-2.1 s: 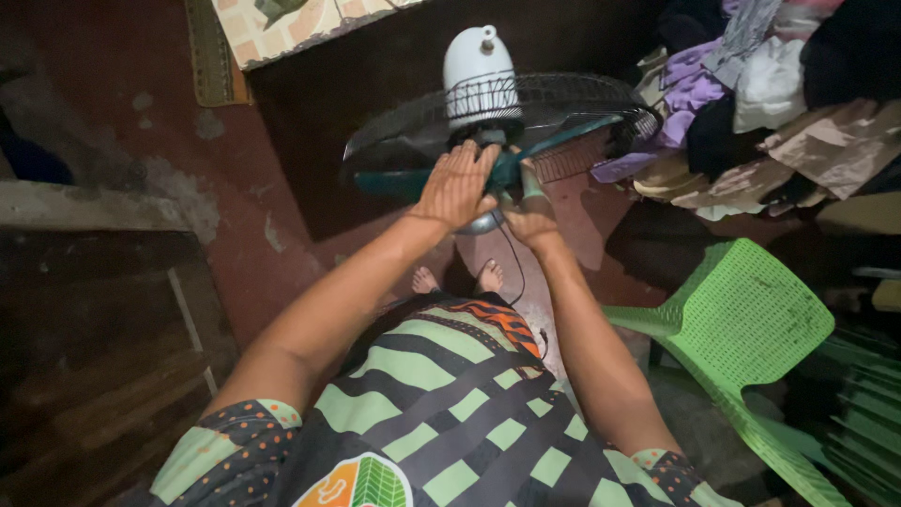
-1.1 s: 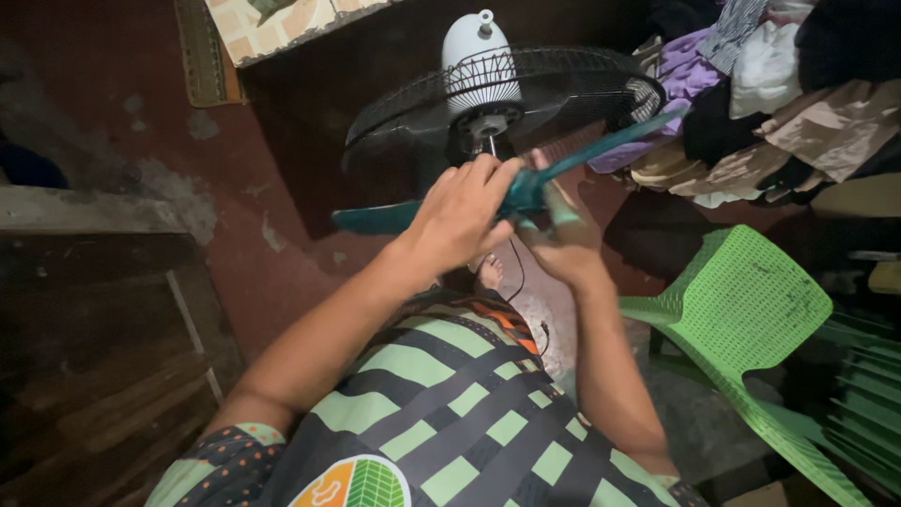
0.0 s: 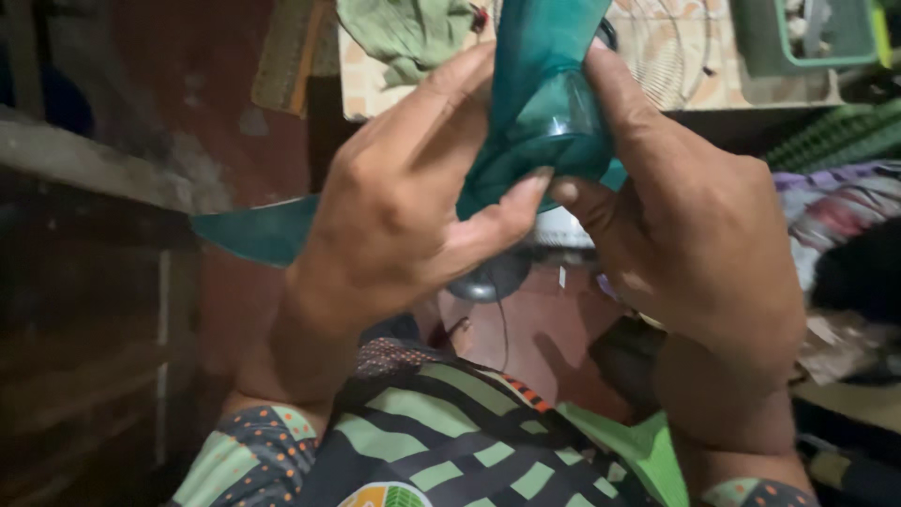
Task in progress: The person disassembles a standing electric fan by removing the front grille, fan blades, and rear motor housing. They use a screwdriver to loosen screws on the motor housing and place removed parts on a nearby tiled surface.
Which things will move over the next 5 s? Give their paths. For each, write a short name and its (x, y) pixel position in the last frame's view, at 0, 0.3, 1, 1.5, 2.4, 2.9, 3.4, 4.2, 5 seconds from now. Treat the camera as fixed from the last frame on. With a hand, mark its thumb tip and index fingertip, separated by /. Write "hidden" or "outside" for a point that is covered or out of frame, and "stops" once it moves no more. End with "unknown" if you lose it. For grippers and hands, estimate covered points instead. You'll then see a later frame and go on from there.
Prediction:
teal three-blade fan propeller: (542, 141) outside outside outside outside outside stops
white plastic ring nut: (553, 285) (553, 285) (553, 285) (553, 285) (553, 285) (553, 285) (553, 285) (553, 285) (559, 192)
left hand: (543, 182)/(511, 73) outside outside outside outside outside outside (521, 183)/(538, 151) (536, 174)/(549, 133)
right hand: (550, 188)/(591, 45) (505, 43)/outside outside outside (568, 2)/(574, 8) outside unknown

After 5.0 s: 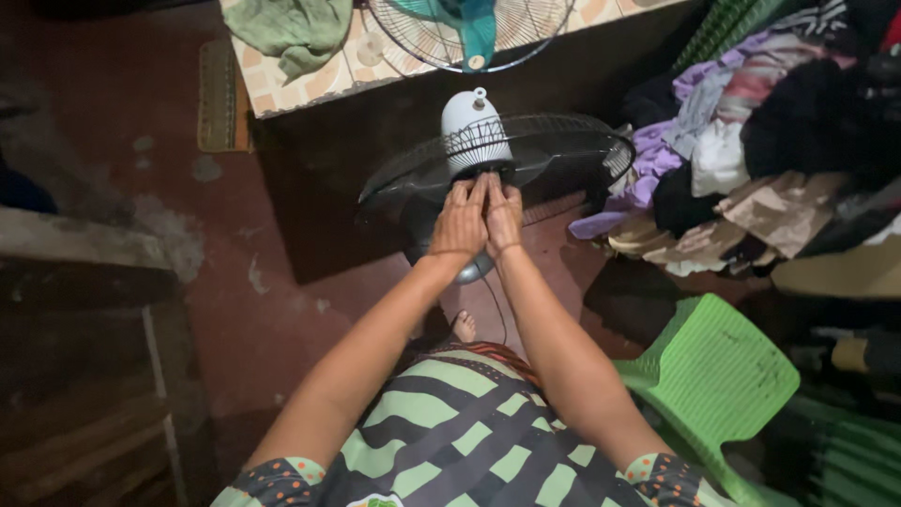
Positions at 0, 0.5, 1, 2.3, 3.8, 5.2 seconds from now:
white plastic ring nut: (488, 185) (486, 183) (472, 188) (471, 186) (468, 184) (467, 204)
left hand: (479, 213)/(481, 173) (467, 214)/(469, 194) (458, 189)/(454, 201) (451, 188)/(463, 199) (448, 187)/(462, 196) (468, 215)/(469, 203)
right hand: (495, 176)/(489, 180) (472, 188)/(497, 179) (479, 189)/(489, 189) (477, 193)/(491, 181) (482, 175)/(492, 178) (478, 204)/(484, 193)

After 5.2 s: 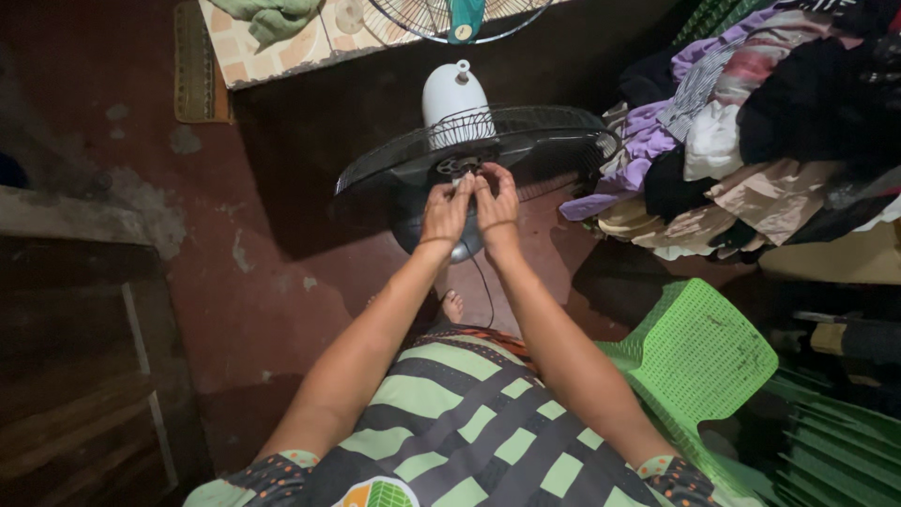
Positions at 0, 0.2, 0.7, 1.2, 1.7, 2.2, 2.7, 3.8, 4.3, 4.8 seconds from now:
white plastic ring nut: (467, 179) (467, 183) (463, 201) (460, 185) (389, 119) outside outside (318, 2) outside outside
left hand: (467, 191)/(467, 178) (474, 183)/(462, 186) (483, 199)/(454, 195) (483, 201)/(450, 154) (461, 175)/(416, 94) (334, 9)/outside outside (348, 89)/(347, 47) (350, 85)/(355, 48) (373, 33)/(380, 17)
right hand: (481, 179)/(486, 168) (488, 176)/(485, 166) (479, 172)/(472, 167) (484, 161)/(474, 159) (464, 129)/(445, 118) outside outside (361, 91)/(376, 86) (356, 84)/(364, 89) (376, 27)/(396, 41)

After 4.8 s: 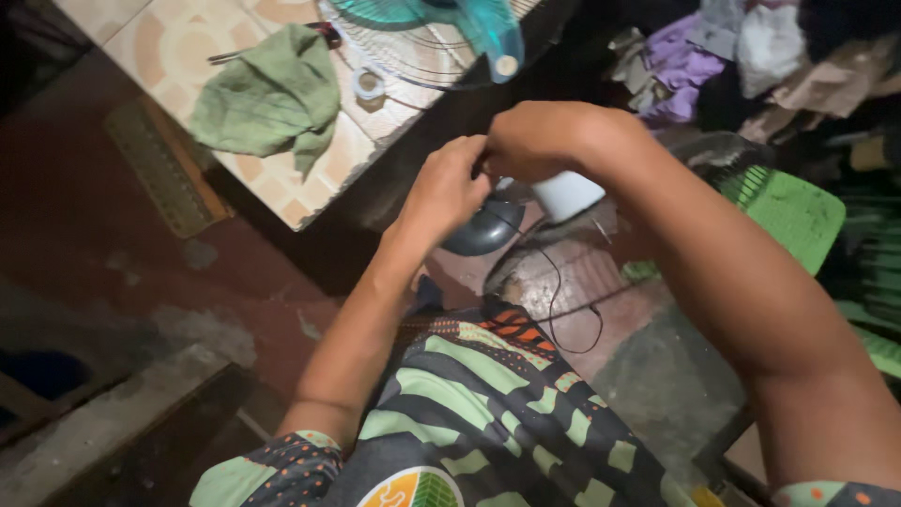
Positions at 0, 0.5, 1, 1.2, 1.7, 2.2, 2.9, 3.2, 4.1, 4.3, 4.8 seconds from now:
black wire rear fan grille: (598, 261) (598, 261) (598, 261) (598, 261) (614, 188) (705, 242) (669, 229) (679, 261) (628, 196) (585, 143) outside
left hand: (482, 170)/(483, 149) (679, 287)/(692, 251) (611, 269)/(606, 248) (583, 242)/(577, 222) (652, 246)/(674, 223) (654, 233)/(673, 198) (670, 260)/(710, 223) (693, 272)/(736, 239) (467, 245)/(461, 216) (376, 220)/(375, 196) (253, 62)/(257, 45)
right hand: (492, 170)/(504, 165) (700, 275)/(672, 261) (596, 225)/(585, 230) (566, 203)/(563, 197) (534, 195)/(530, 175) (543, 207)/(539, 190) (572, 213)/(566, 212) (631, 234)/(624, 232) (750, 231)/(748, 222) (748, 199)/(747, 190) (668, 77)/(674, 58)

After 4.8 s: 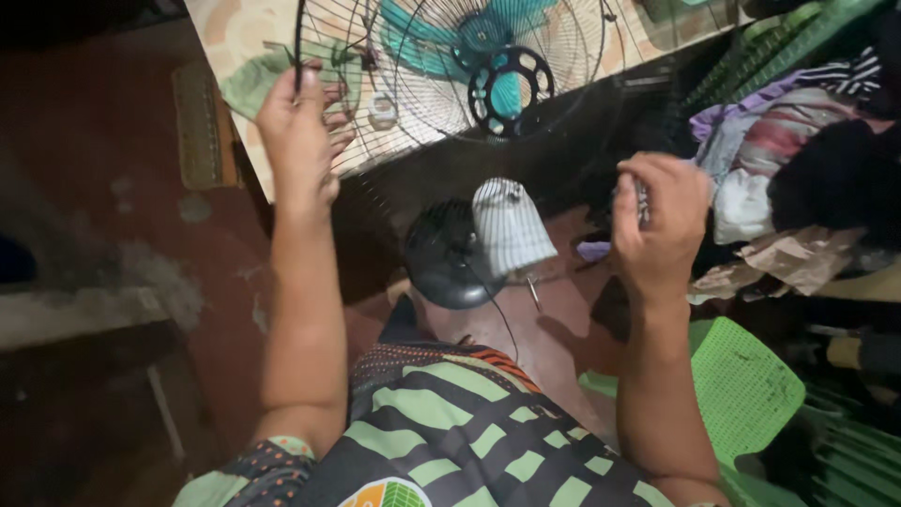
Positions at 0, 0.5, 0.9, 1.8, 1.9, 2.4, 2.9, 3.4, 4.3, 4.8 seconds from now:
black wire rear fan grille: (510, 92) (487, 20) (486, 35) (480, 27) (468, 45) stops
left hand: (310, 73)/(320, 65) (340, 1)/(351, 1) (361, 17)/(370, 18) (374, 4)/outside (388, 20)/outside (455, 213)/(453, 205) (465, 265)/(464, 251) (434, 189)/(435, 180) (325, 47)/(326, 29) (347, 93)/(349, 100)
right hand: (628, 182)/(633, 166) (579, 66)/(596, 46) (526, 74)/(534, 54) (522, 80)/(522, 70) (540, 99)/(538, 92) (570, 260)/(564, 264) (541, 280)/(536, 280) (513, 258)/(511, 251) (349, 79)/(351, 79) (343, 62)/(345, 61)

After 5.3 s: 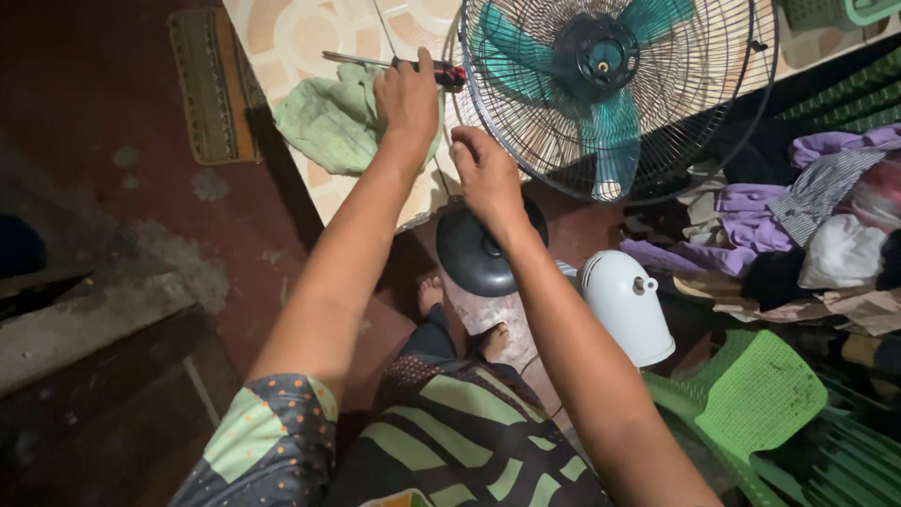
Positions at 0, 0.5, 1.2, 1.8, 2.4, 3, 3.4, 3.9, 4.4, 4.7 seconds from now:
red and black screwdriver: (422, 70) (434, 59) (591, 373) outside (684, 500) (689, 503) (687, 503) outside stops
left hand: (420, 77)/(419, 47) (419, 66)/(416, 38) (493, 258)/(511, 226) (602, 387)/(596, 352) (609, 348)/(602, 319) (612, 354)/(604, 323) (609, 352)/(600, 322) (615, 358)/(607, 327) stops
right hand: (459, 147)/(458, 132) (474, 159)/(472, 145) (514, 253)/(517, 217) (598, 403)/(605, 374) (615, 389)/(610, 370) stops

